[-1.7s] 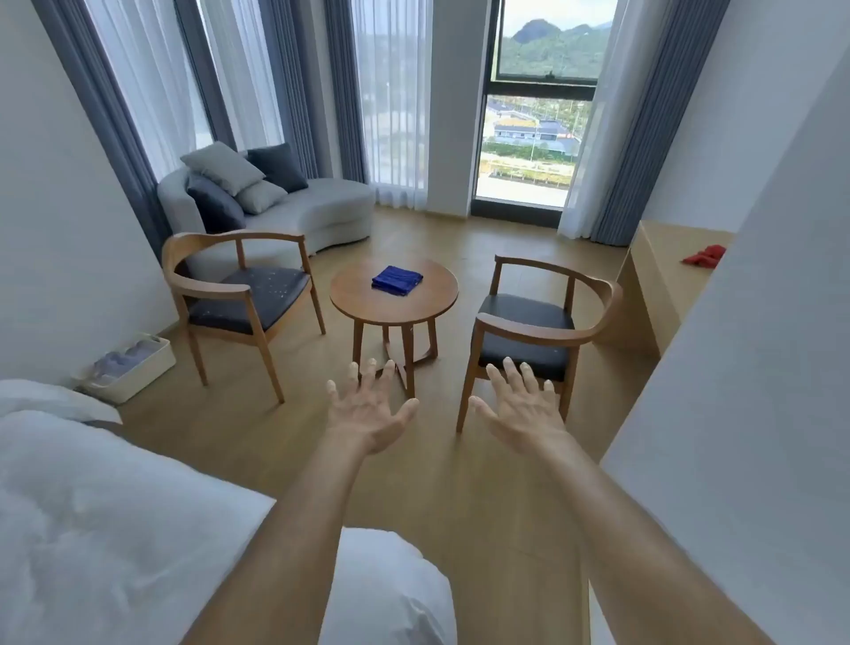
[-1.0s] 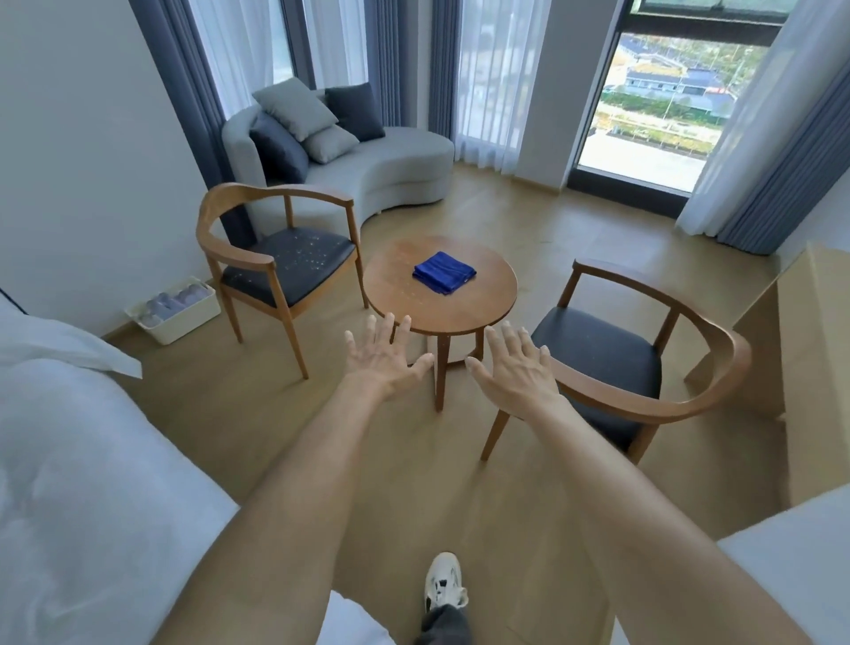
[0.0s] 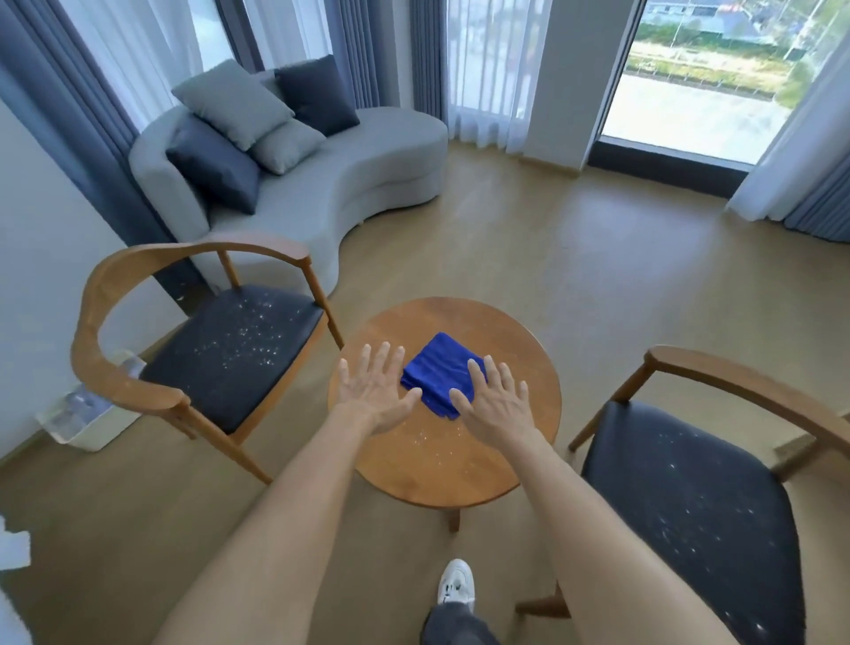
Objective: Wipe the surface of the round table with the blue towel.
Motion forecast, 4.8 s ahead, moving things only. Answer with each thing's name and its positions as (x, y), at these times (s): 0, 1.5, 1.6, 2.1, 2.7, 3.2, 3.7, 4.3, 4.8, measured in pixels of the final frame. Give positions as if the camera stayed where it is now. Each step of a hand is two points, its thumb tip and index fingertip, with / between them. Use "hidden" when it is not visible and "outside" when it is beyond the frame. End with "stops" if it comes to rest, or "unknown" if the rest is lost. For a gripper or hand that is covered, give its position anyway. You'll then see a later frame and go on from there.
blue towel: (442, 372) (443, 370) (441, 367) (429, 377) (431, 394) (537, 425) (490, 395) (436, 459) (388, 428)
left hand: (417, 382)/(397, 341) (435, 343)/(448, 338) (429, 340)/(439, 337) (398, 369)/(404, 369) (405, 356)/(409, 357) (434, 386)/(448, 351) stops
right hand: (455, 387)/(474, 357) (480, 375)/(476, 365) (479, 369)/(475, 364) (431, 401)/(437, 386) (414, 400)/(428, 383) (526, 418)/(550, 420) (483, 405)/(493, 388) (439, 465)/(439, 439) (375, 421)/(396, 406)

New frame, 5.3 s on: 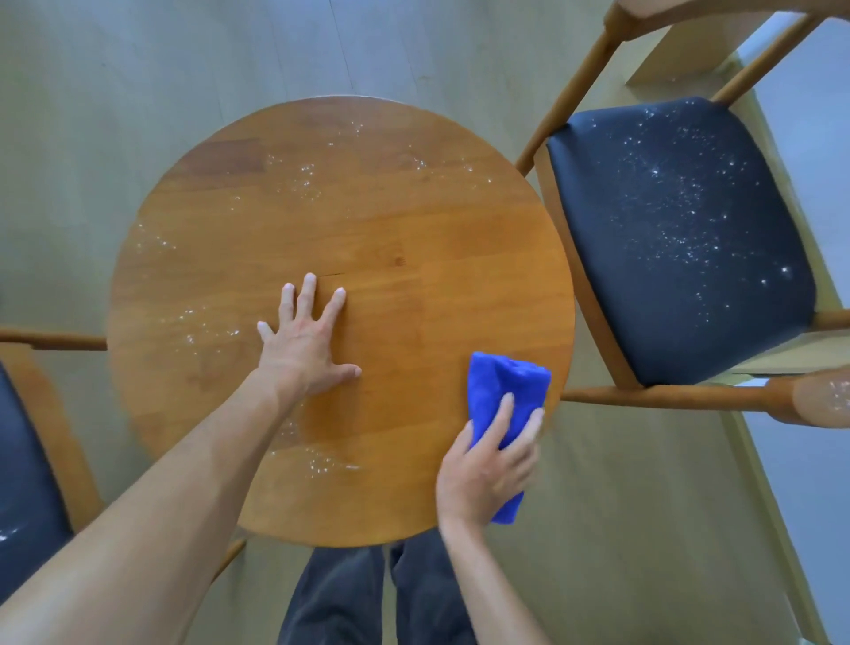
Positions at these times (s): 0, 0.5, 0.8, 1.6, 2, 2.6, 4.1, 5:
blue towel: (505, 419) (414, 464) (534, 339) (396, 358) (268, 387) (361, 396) (206, 433) (425, 396)
left hand: (360, 369)/(339, 286) (361, 368)/(340, 284) (359, 365)/(337, 284) (433, 371)/(424, 315) (289, 390)/(286, 340) (400, 404)/(397, 351) (233, 426)/(223, 381) (240, 388)/(227, 346)
right hand: (468, 419)/(497, 393) (435, 472)/(405, 448) (493, 338)/(529, 318) (461, 341)/(468, 310) (456, 341)/(464, 309) (455, 342)/(469, 308) (454, 342)/(465, 307) (397, 396)/(410, 357)

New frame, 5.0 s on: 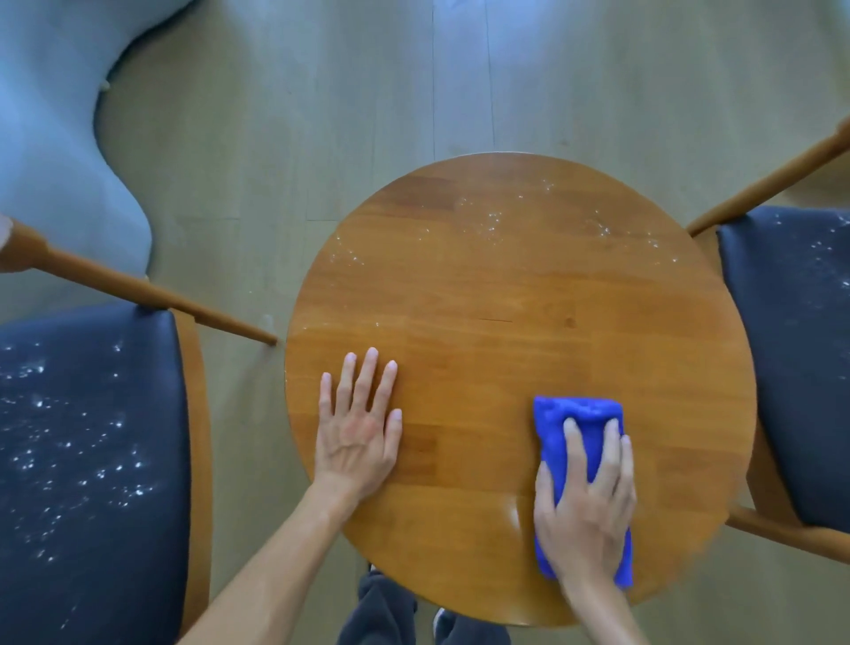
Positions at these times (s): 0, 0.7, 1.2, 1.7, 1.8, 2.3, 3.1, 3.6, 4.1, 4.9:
blue towel: (582, 472) (491, 310) (406, 260) (649, 244) (666, 266) (511, 373) (347, 306) (555, 206) (549, 205) (587, 337)
right hand: (548, 463)/(569, 425) (488, 335)/(482, 294) (378, 285)/(393, 242) (627, 247)/(653, 221) (632, 266)/(667, 246) (527, 397)/(495, 365) (379, 341)/(336, 317) (526, 213)/(566, 180) (541, 231)/(544, 189) (601, 373)/(590, 328)

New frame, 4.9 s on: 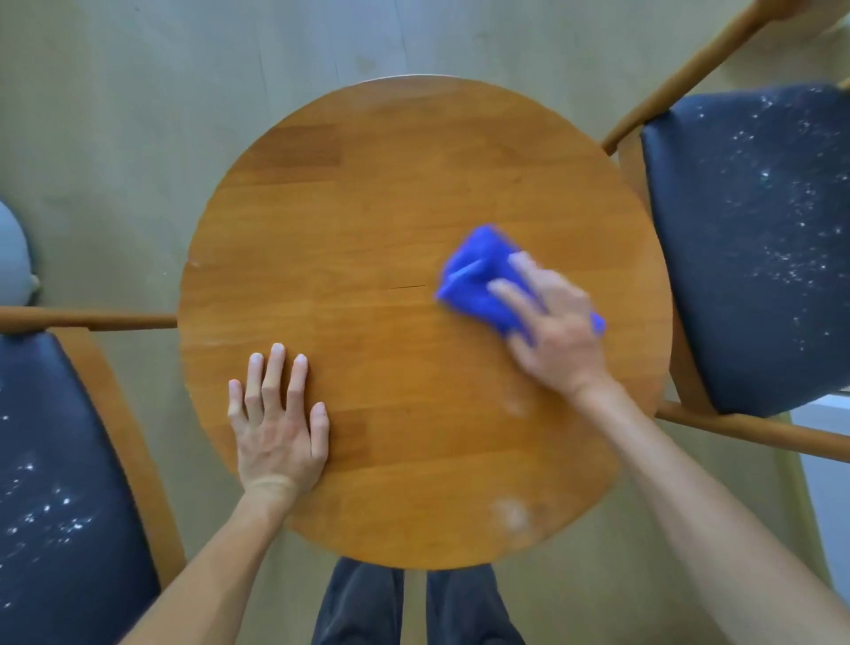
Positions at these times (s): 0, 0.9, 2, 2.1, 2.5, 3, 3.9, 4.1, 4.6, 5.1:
blue towel: (502, 289) (349, 365) (199, 255) (204, 246) (334, 446) (361, 380) (613, 336) (655, 251) (481, 421) (517, 303)
left hand: (318, 401)/(294, 356) (408, 381)/(376, 337) (236, 274)/(222, 230) (246, 263)/(232, 219) (364, 466)/(375, 417) (406, 398)/(393, 349) (379, 339)/(352, 294) stops
right hand: (519, 324)/(503, 280) (446, 344)/(451, 305) (447, 341)/(454, 301) (447, 341)/(455, 300) (447, 341)/(454, 300) (447, 343)/(447, 306) (588, 348)/(604, 302) (631, 251)/(673, 219) (462, 450)/(455, 409) (485, 319)/(504, 275)

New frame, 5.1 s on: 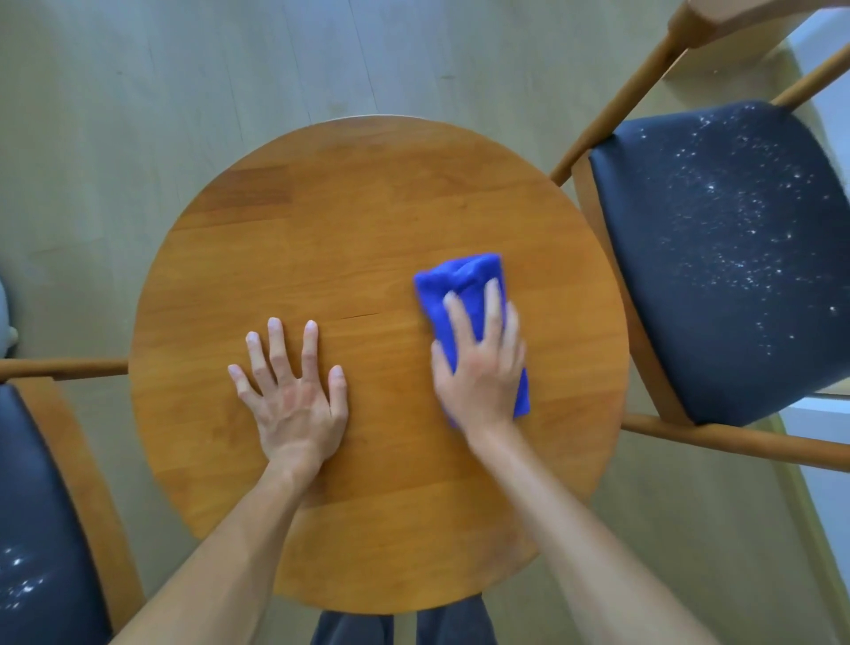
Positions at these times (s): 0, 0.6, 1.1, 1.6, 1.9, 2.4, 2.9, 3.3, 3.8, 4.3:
blue towel: (470, 326) (523, 283) (564, 379) (383, 573) (587, 415) (327, 525) (353, 530) (141, 409) (236, 444) (233, 224)
left hand: (333, 368)/(305, 327) (333, 367)/(306, 326) (334, 369)/(307, 328) (313, 383)/(298, 344) (296, 424)/(283, 380) (285, 479)/(261, 431) (379, 549)/(377, 496) (165, 406)/(135, 357) (272, 442)/(252, 388) (273, 219)/(244, 174)
right hand: (439, 343)/(454, 299) (490, 292)/(512, 253) (552, 396)/(552, 358) (399, 596)/(360, 582) (559, 430)/(576, 392) (392, 493)/(386, 454) (427, 419)/(433, 381) (424, 419)/(433, 380) (351, 313)/(361, 273) (380, 294)/(390, 254)

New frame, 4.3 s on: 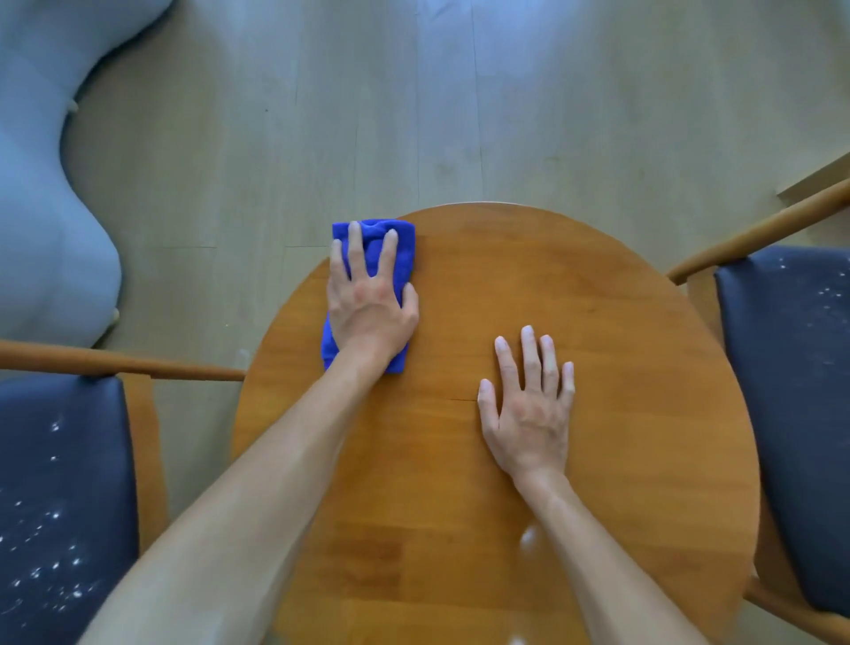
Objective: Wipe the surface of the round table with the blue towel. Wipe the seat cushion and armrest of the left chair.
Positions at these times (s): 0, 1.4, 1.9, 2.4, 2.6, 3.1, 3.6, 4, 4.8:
blue towel: (369, 286) (314, 452) (529, 626) (521, 638) outside outside hidden hidden hidden
left hand: (405, 287)/(387, 239) (339, 458)/(325, 409) (497, 571)/(495, 513) (475, 550)/(491, 530) (497, 565)/(516, 556) (415, 643)/(435, 618) unknown
right hand: (490, 380)/(507, 341) (505, 385)/(509, 350) (585, 560)/(576, 509) (553, 568)/(538, 539) (543, 590)/(515, 516) outside unknown

